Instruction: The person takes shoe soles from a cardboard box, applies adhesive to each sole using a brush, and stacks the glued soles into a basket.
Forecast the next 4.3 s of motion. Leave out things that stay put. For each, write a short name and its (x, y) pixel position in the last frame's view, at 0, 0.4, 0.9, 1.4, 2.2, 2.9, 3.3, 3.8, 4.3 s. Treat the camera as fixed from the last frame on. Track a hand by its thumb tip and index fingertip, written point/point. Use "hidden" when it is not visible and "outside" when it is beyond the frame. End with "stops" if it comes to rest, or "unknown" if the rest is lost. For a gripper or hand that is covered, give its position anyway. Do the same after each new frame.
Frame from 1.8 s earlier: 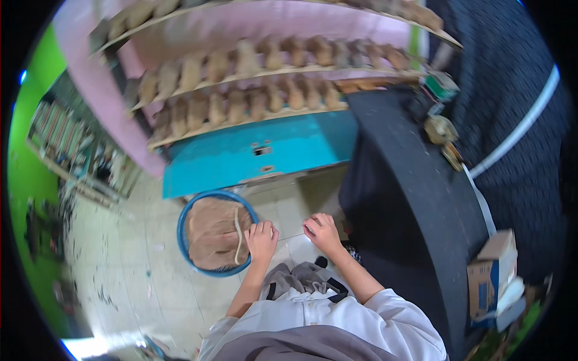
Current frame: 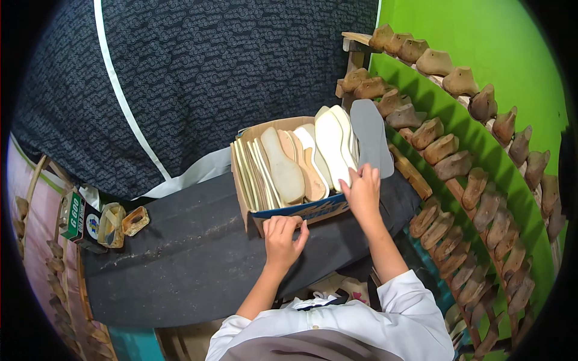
tan shoe sole with pale backing: (333, 150) (317, 147) (202, 232) (140, 270) (143, 268) (145, 270) (146, 269) (136, 271) (142, 268)
dark glue-crusted brush: (137, 219) (137, 219) (137, 219) (137, 219) (134, 223) (124, 253) (124, 261) (115, 263) (112, 269)
right hand: (344, 183)/(352, 171) (337, 174)/(339, 162) (258, 270)/(246, 266) (176, 277)/(164, 274) (142, 236)/(136, 229) (140, 270)/(127, 265) (139, 283)/(128, 278) (130, 288)/(119, 285) (128, 289)/(119, 285)

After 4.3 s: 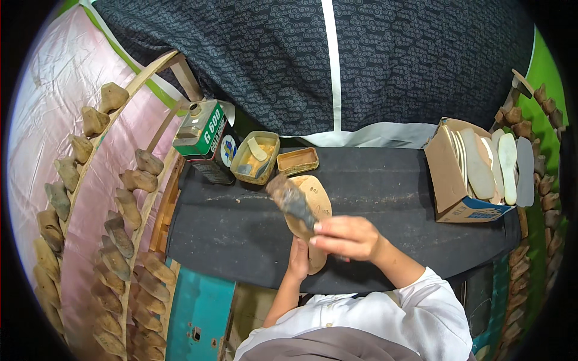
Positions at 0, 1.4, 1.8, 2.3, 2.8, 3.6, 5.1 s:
tan shoe sole with pale backing: (308, 219) (342, 216) (341, 218) (339, 218) (338, 215) (332, 216) (333, 210)
dark glue-crusted brush: (307, 217) (377, 202) (370, 211) (378, 202) (367, 243) (374, 217) (357, 231)
left hand: (298, 238)/(310, 224) (336, 234)/(347, 218) (332, 236)/(338, 219) (334, 237)/(344, 219) (330, 235)/(338, 217) (324, 233)/(335, 218) (334, 232)/(338, 213)
right hand: (329, 248)/(318, 243) (388, 236)/(385, 230) (387, 243)/(382, 238) (391, 232)/(392, 224) (388, 248)/(383, 247) (386, 245)/(387, 236) (375, 254)/(374, 248)

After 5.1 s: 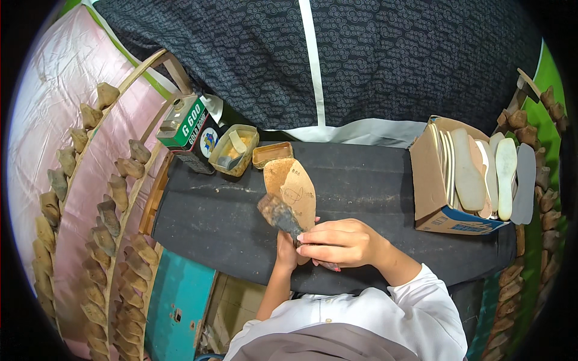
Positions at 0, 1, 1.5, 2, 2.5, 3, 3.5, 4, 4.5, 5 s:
dark glue-crusted brush: (295, 231) (311, 230) (307, 226) (309, 243) (318, 233) (322, 229) (334, 228) (352, 201) (353, 204) (337, 215)
right hand: (316, 257)/(308, 251) (329, 255)/(318, 249) (324, 255)/(315, 248) (327, 262)/(317, 257) (333, 248)/(323, 239) (337, 247)/(327, 238) (345, 237)/(339, 228) (350, 220)/(360, 205) (348, 224)/(357, 210) (341, 234)/(347, 214)

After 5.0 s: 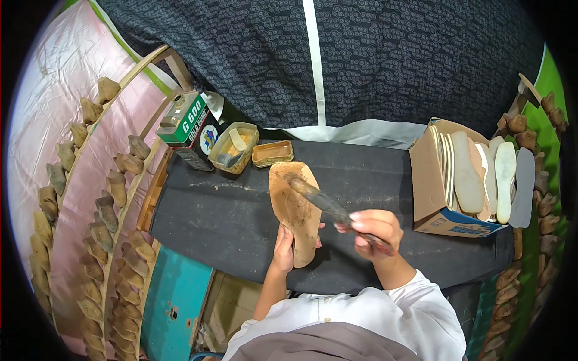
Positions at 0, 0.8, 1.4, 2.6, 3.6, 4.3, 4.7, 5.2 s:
tan shoe sole with pale backing: (296, 210) (295, 211) (260, 227) (268, 213) (273, 215) (272, 216) (272, 215) (277, 214)
dark glue-crusted brush: (339, 213) (348, 172) (285, 154) (296, 201) (311, 196) (316, 222) (323, 225) (315, 209)
left hand: (284, 226)/(304, 210) (283, 226)/(299, 212) (252, 243)/(264, 227) (258, 230)/(271, 213) (262, 233)/(276, 214) (263, 234)/(276, 215) (263, 233)/(274, 215) (268, 231)/(278, 212)
right hand: (342, 232)/(349, 213) (348, 189)/(356, 176) (291, 155)/(284, 150) (312, 223)/(305, 218) (323, 221)/(318, 212) (327, 239)/(323, 231) (331, 241)/(326, 233) (326, 237)/(327, 230)

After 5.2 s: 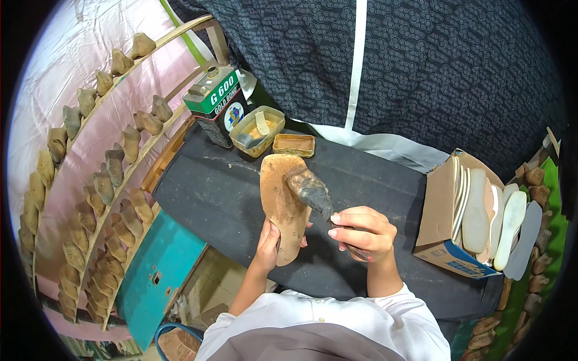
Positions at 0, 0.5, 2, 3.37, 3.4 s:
dark glue-crusted brush: (326, 210) (319, 221) (353, 205) (363, 201) (364, 200)
right hand: (330, 241)/(333, 234) (324, 249)/(324, 241) (359, 210)/(364, 201) (366, 209)/(372, 200) (370, 210)/(374, 200)

